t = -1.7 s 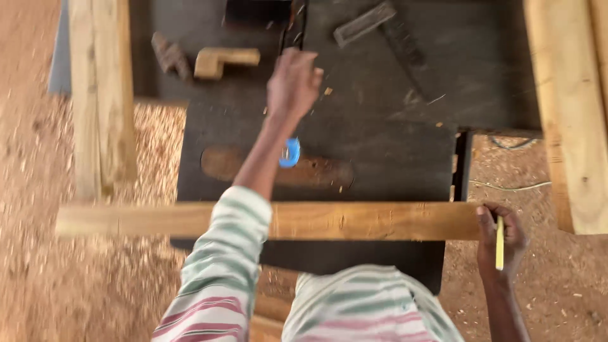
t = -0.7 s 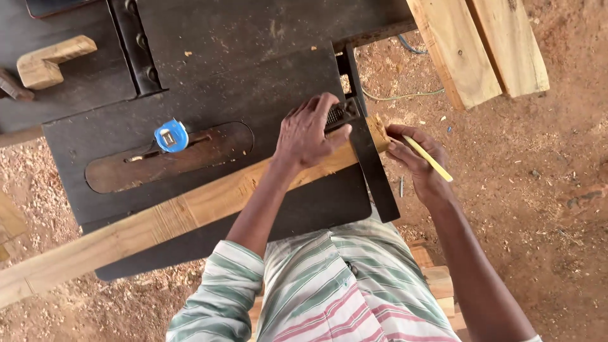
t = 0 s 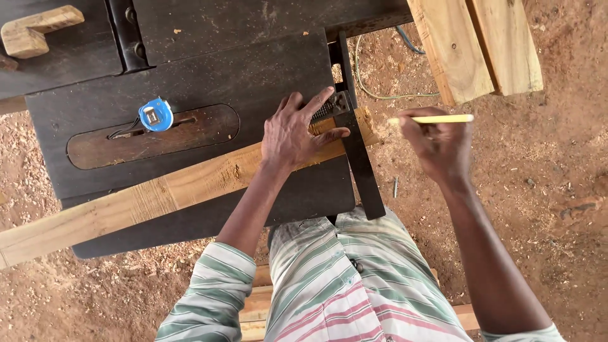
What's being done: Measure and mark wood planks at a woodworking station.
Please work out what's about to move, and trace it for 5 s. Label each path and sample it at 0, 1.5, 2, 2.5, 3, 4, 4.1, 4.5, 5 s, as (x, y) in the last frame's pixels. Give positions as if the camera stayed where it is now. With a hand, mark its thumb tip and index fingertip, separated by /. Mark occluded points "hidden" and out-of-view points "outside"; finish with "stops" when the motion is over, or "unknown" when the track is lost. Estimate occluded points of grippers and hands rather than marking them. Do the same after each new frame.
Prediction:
long wooden plank: (185, 188) (186, 190) (191, 192) (186, 194) (186, 194) (186, 194) (178, 192) (183, 209) (181, 208)
black metal try square: (350, 131) (293, 157) (327, 119) (356, 131) (357, 134) (352, 131) (353, 132) (350, 126) (352, 130)
yellow pencil: (432, 120) (401, 120) (402, 111) (414, 108) (421, 107) (393, 104) (375, 105) (381, 121) (453, 105)
left hand: (349, 140)/(329, 89) (281, 156)/(260, 129) (300, 108)/(279, 83) (350, 136)/(327, 89) (349, 137)/(326, 90) (349, 134)/(325, 86) (351, 136)/(329, 88) (342, 123)/(320, 85) (348, 142)/(323, 87)
right hand: (408, 118)/(406, 114) (385, 129)/(383, 115) (377, 136)/(383, 112) (390, 117)/(389, 93) (393, 108)/(389, 101) (382, 124)/(371, 97) (372, 124)/(364, 98) (372, 128)/(368, 121) (438, 97)/(430, 80)

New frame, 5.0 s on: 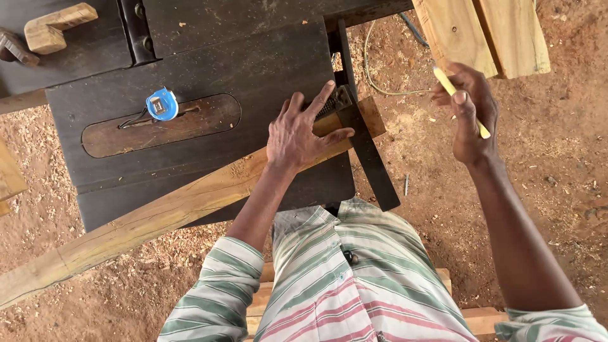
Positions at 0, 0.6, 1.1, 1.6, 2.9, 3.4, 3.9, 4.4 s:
long wooden plank: (190, 202) (190, 202) (190, 202) (190, 202) (174, 178) (185, 188) stops
black metal try square: (357, 127) (358, 128) (359, 130) (359, 133) (276, 127) (360, 119) stops
yellow pencil: (462, 103) (383, 111) (394, 115) (419, 116) (410, 91) (395, 106) (457, 96) (392, 96)
left hand: (354, 140)/(330, 84) (356, 141)/(331, 87) (358, 142)/(334, 87) (350, 139)/(330, 89) (248, 123)/(227, 108) (353, 118)/(327, 78) (352, 120)/(327, 67) (352, 118)/(328, 66)
right hand: (447, 95)/(439, 78) (370, 112)/(364, 100) (378, 118)/(372, 109) (391, 117)/(393, 113) (376, 115)/(378, 91) (380, 109)/(378, 83) (435, 80)/(425, 77) (371, 96)/(370, 90)

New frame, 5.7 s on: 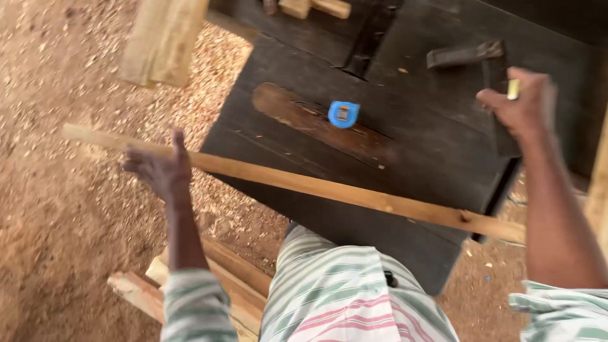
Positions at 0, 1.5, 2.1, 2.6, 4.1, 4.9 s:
black metal try square: (494, 76) (495, 129) stops
yellow pencil: (514, 89) (414, 259) (600, 276) (578, 261) (578, 265) (546, 251)
blue tape measure: (343, 114) (378, 220) (313, 180) (320, 181) (323, 178) (305, 176)
left hand: (186, 137)/(132, 144) (376, 230)/(389, 210) (294, 170)/(292, 160) (303, 172)/(298, 161) (303, 172)/(296, 164) (316, 182)/(310, 174)
right hand: (482, 98)/(503, 85) (396, 237)/(396, 223) (553, 260)/(553, 251) (542, 253)/(540, 243) (544, 259)/(539, 249) (554, 236)/(515, 220)

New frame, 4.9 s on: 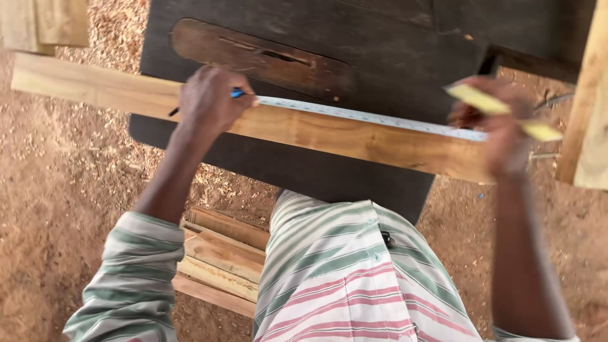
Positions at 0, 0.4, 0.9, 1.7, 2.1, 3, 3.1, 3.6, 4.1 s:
yellow pencil: (503, 112) (374, 97) (366, 103) (336, 119) (337, 118) (263, 116) (250, 109) (248, 113) (212, 109)
blue tape measure: (235, 93) (244, 95) (243, 95) (231, 96) (141, 82) (165, 87) stops
left hand: (257, 102)/(249, 95) (258, 102)/(251, 97) (256, 103)/(250, 100) (244, 102)/(241, 97) (164, 90)/(159, 83) (175, 92)/(167, 87) (174, 93)/(167, 87) (173, 90)/(163, 88) (171, 91)/(162, 87)
right hand: (509, 91)/(470, 89) (343, 85)/(336, 89) (335, 90)/(333, 94) (307, 108)/(307, 101) (306, 110)/(308, 105) (239, 101)/(243, 95) (224, 99)/(228, 95) (225, 102)/(231, 100) (194, 99)/(193, 90)

